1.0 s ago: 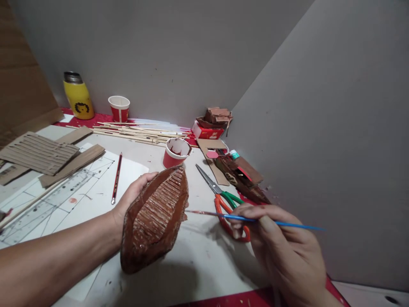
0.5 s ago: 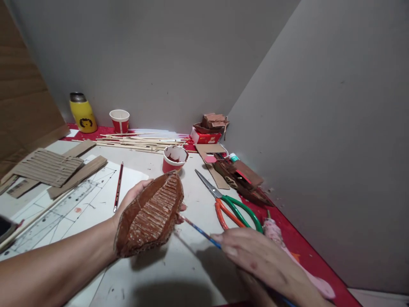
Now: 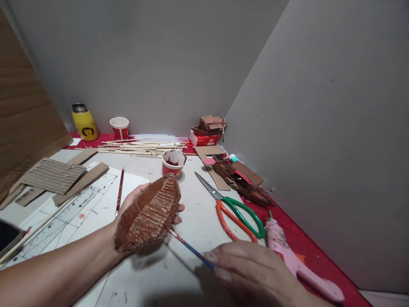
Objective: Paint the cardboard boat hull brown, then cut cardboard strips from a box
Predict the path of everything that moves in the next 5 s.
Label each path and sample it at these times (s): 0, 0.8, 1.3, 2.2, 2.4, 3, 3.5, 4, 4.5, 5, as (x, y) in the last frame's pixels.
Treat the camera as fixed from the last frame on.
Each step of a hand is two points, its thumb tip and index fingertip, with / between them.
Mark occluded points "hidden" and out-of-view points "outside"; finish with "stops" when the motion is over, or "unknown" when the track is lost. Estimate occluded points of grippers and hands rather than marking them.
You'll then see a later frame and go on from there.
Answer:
brown cardboard boat hull: (148, 215) (150, 217) (154, 220) (152, 223) (153, 228) (159, 237) (162, 249) (165, 252) (167, 254) (164, 252)
blue paintbrush: (222, 274) (227, 230) (233, 241) (250, 253) (244, 238) (254, 255) (241, 260) (222, 265) (229, 241) (225, 257)
left hand: (155, 185)/(177, 192) (155, 185)/(175, 192) (155, 182)/(173, 192) (157, 184)/(177, 198) (159, 186)/(181, 200) (166, 190)/(180, 204) (172, 200)/(190, 228) (176, 203)/(188, 224) (173, 203)/(195, 233) (176, 202)/(191, 228)
right hand: (229, 290)/(211, 271) (234, 231)/(218, 225) (229, 244)/(214, 233) (238, 245)/(221, 234) (238, 236)/(224, 223) (242, 251)/(227, 244) (235, 262)/(223, 256) (234, 268)/(208, 267) (234, 245)/(215, 234) (232, 262)/(211, 250)

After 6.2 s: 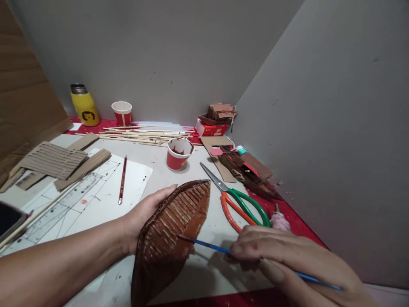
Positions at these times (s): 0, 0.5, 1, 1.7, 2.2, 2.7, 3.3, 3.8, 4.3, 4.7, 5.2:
brown cardboard boat hull: (169, 238) (173, 237) (174, 236) (173, 226) (172, 222) stops
blue paintbrush: (256, 260) (235, 250) (238, 254) (262, 250) (248, 259) (241, 267) (259, 251) (265, 244) (258, 249) (235, 266) (256, 260)
left hand: (179, 187)/(194, 210) (178, 186)/(198, 213) (178, 184)/(197, 209) (172, 178)/(190, 191) (173, 180)/(187, 191) (174, 182)/(189, 187) (172, 180)/(187, 185) (174, 182)/(186, 191) (174, 181)/(188, 188) stops
right hand: (255, 267)/(237, 262) (235, 252)/(220, 245) (240, 258)/(222, 249) (254, 253)/(236, 246) (243, 254)/(225, 249) (240, 259)/(218, 254) (249, 251)/(228, 244) (253, 244)/(236, 237) (248, 248)/(229, 244) (238, 266)/(222, 266) (252, 254)/(233, 254)

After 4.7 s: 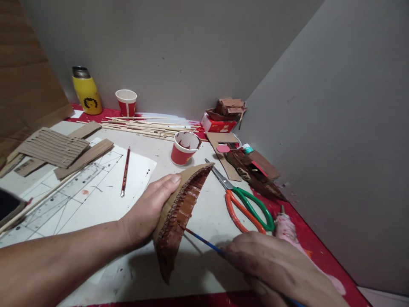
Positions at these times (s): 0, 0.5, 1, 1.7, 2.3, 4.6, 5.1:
blue paintbrush: (245, 268) (268, 262) (261, 265) (254, 262) (242, 261) hidden hidden
left hand: (183, 174)/(196, 180) (183, 174)/(196, 182) (183, 174)/(195, 182) (183, 174)/(197, 181) (183, 174)/(197, 183) (176, 172)/(197, 190) (174, 170)/(194, 188)
right hand: (248, 268)/(231, 267) (263, 256)/(243, 255) (259, 263)/(241, 264) (247, 255)/(231, 257) (248, 262)/(230, 258) unknown

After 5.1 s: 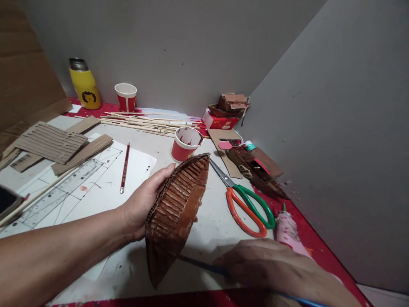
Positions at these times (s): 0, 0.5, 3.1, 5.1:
blue paintbrush: hidden (274, 267) (256, 260) hidden
left hand: (175, 167)/(195, 185) (175, 165)/(194, 172) (185, 171)/(196, 183) (186, 171)/(195, 185)

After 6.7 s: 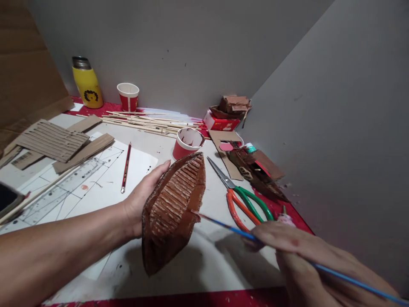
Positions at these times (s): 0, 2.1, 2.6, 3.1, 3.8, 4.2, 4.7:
brown cardboard boat hull: (174, 210) (182, 224) (180, 224) (175, 215) (178, 235) stops
blue paintbrush: (289, 254) hidden hidden (303, 243) (281, 244) (270, 244) (285, 240)
left hand: (173, 161)/(197, 184) (192, 173)/(208, 186) (183, 172)/(199, 189) (177, 168)/(189, 185) (187, 179)/(205, 202) (187, 181)/(206, 201) (192, 179)/(207, 199)

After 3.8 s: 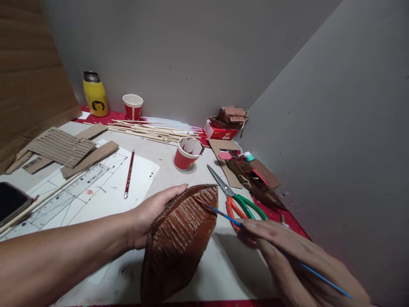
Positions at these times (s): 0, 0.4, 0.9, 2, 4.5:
blue paintbrush: (276, 250) (266, 251) (280, 247) (270, 258) hidden
left hand: (188, 186)/(205, 209) (188, 188)/(206, 208) (193, 186)/(206, 206) (196, 186)/(207, 209) (201, 192)/(210, 207)
right hand: (259, 245)/(246, 232) (257, 248)/(245, 234) (263, 241)/(257, 230) (256, 249)/(246, 240) unknown

